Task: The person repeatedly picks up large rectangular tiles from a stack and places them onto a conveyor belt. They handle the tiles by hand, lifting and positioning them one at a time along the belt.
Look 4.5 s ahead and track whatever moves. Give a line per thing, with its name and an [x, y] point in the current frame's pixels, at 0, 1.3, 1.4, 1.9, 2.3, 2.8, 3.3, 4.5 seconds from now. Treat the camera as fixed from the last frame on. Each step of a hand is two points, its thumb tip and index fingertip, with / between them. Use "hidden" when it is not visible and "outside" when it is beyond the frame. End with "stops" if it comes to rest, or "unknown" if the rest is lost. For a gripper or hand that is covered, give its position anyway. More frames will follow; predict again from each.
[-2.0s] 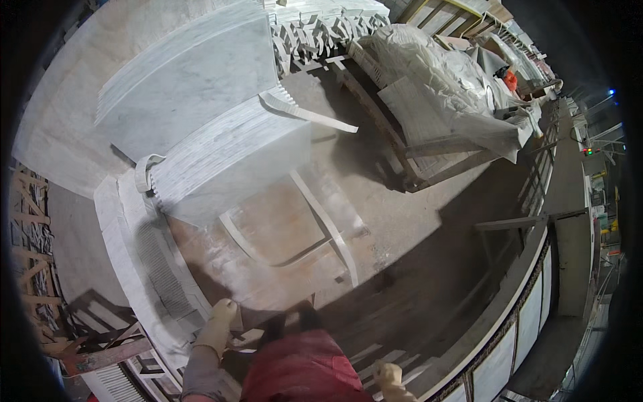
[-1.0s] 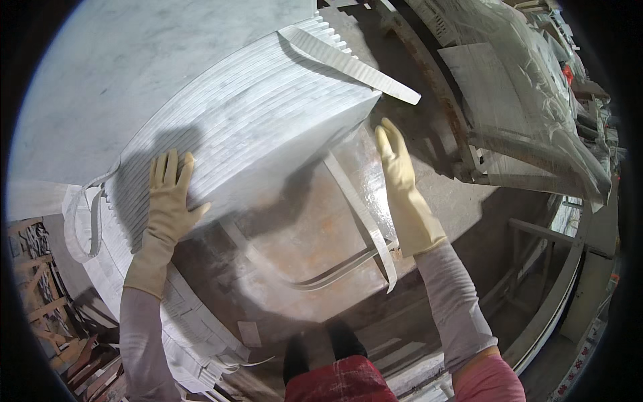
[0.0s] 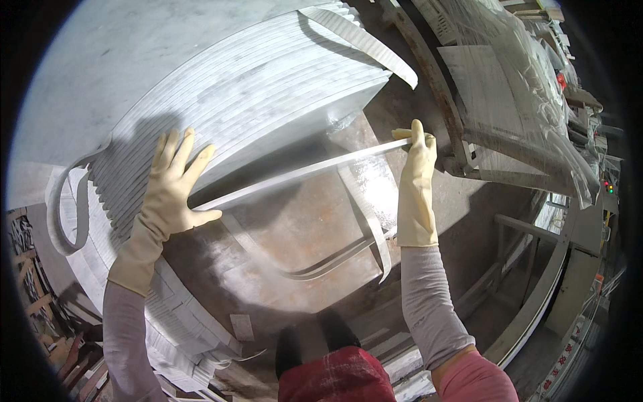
white marble tile: [301, 174] [286, 189] [286, 192] [318, 253] [386, 291] [477, 352] outside outside
left hand: [211, 210]/[210, 147] [233, 229]/[225, 223] [232, 232]/[226, 226] [299, 325]/[279, 312] outside outside outside outside
right hand: [416, 123]/[409, 134] [393, 265]/[386, 259] [391, 281]/[383, 277] [366, 312]/[350, 309] [319, 305]/[294, 301] [391, 333]/[366, 319] [412, 388]/[406, 366] outside

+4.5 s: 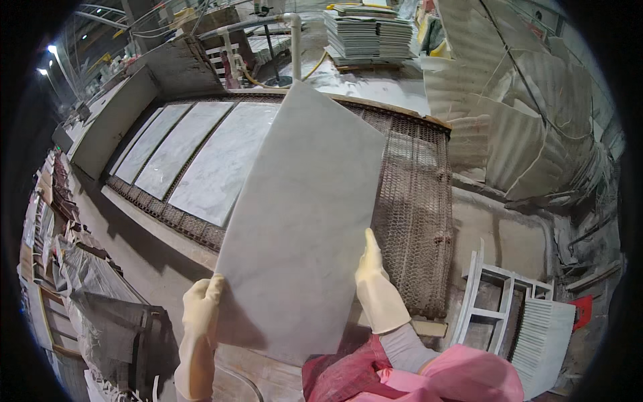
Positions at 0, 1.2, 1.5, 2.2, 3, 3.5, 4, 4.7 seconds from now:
white marble tile: [301, 221] [334, 191] [336, 198] [278, 172] stops
left hand: [217, 277]/[219, 287] [262, 201]/[263, 213] [231, 199]/[235, 202] [215, 280]/[221, 276] [217, 381]/[219, 379] outside/[267, 401] outside outside
right hand: [371, 229]/[361, 240] [380, 181]/[384, 190] [378, 181]/[380, 190] [339, 152]/[335, 158] [171, 286]/[177, 290] [176, 360]/[185, 361] [202, 310]/[212, 309] [207, 309]/[218, 306]

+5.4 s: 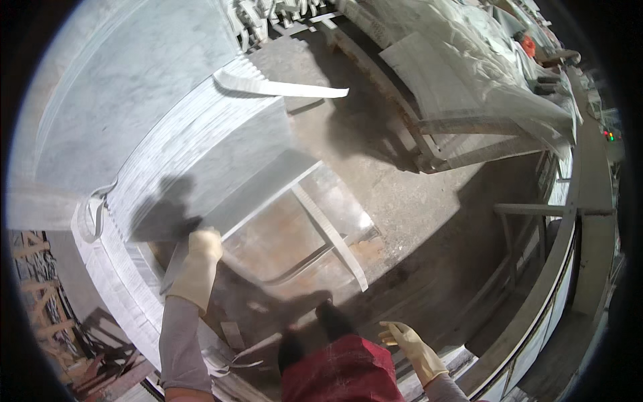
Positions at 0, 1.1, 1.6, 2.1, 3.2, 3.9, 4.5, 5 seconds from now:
white marble tile: [246, 206] [408, 264] [419, 351] [441, 347] outside outside outside outside
left hand: [212, 242]/[212, 240] outside outside outside outside outside outside outside
right hand: [390, 324]/[383, 324] [352, 277]/[335, 264] [407, 331]/[400, 316] [402, 383]/[415, 374] outside outside outside outside

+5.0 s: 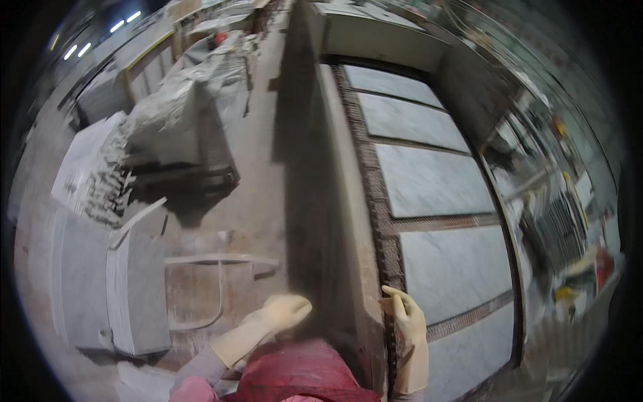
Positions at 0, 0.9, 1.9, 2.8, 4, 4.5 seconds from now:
white marble tile: [148, 281] [148, 281] [148, 281] [146, 282] [150, 278] [165, 280]
left hand: [308, 309]/[306, 308] [215, 326]/[218, 326] [146, 320]/[124, 308] [145, 317]/[127, 305] [147, 320]/[125, 304] [153, 323]/[134, 306]
right hand: [396, 296]/[387, 290] [216, 247]/[224, 246] [137, 228]/[142, 225] [139, 226]/[148, 224] [144, 228]/[154, 226] [157, 230]/[167, 228]

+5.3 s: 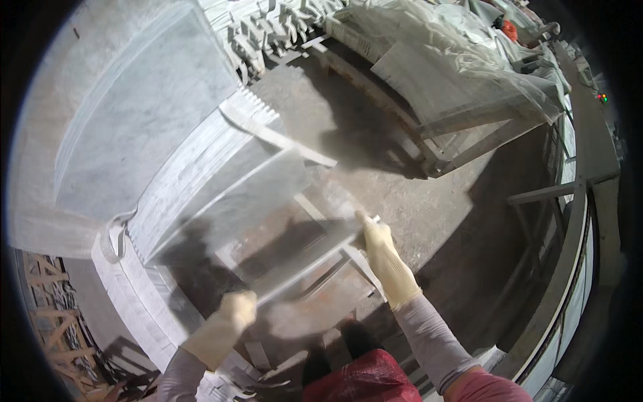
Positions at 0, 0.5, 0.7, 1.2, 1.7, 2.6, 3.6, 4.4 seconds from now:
white marble tile: [301, 263] [360, 305] [369, 300] [472, 331] [501, 363] outside outside outside
left hand: [252, 305]/[248, 304] [319, 379]/[306, 376] [320, 388]/[306, 382] outside outside outside outside outside
right hand: [362, 212]/[358, 220] [327, 352]/[323, 339] [323, 324]/[297, 320] [369, 310]/[335, 287] [415, 360]/[426, 342] outside outside outside

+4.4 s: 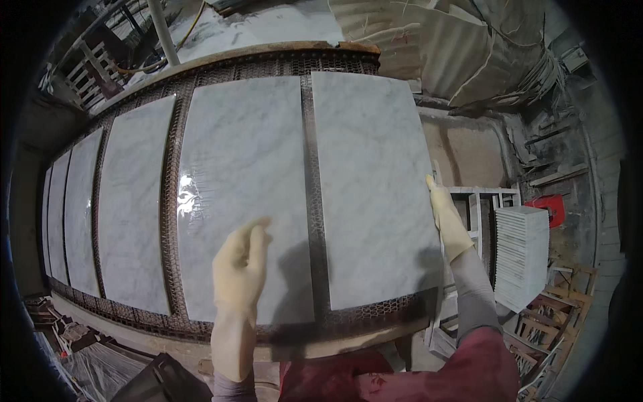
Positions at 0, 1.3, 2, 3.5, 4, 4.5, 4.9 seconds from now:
white marble tile: [374, 191] outside stops
left hand: [259, 231]/[266, 224] [237, 399]/[239, 395] [306, 389]/[307, 382] [289, 380]/[289, 376] [277, 383]/[278, 380] [243, 382]/[245, 380] [237, 384]/[240, 382]
right hand: [427, 175]/[430, 180] [165, 353]/[157, 350] [173, 311]/[172, 305] [174, 312]/[172, 309] [174, 315]/[174, 312] stops

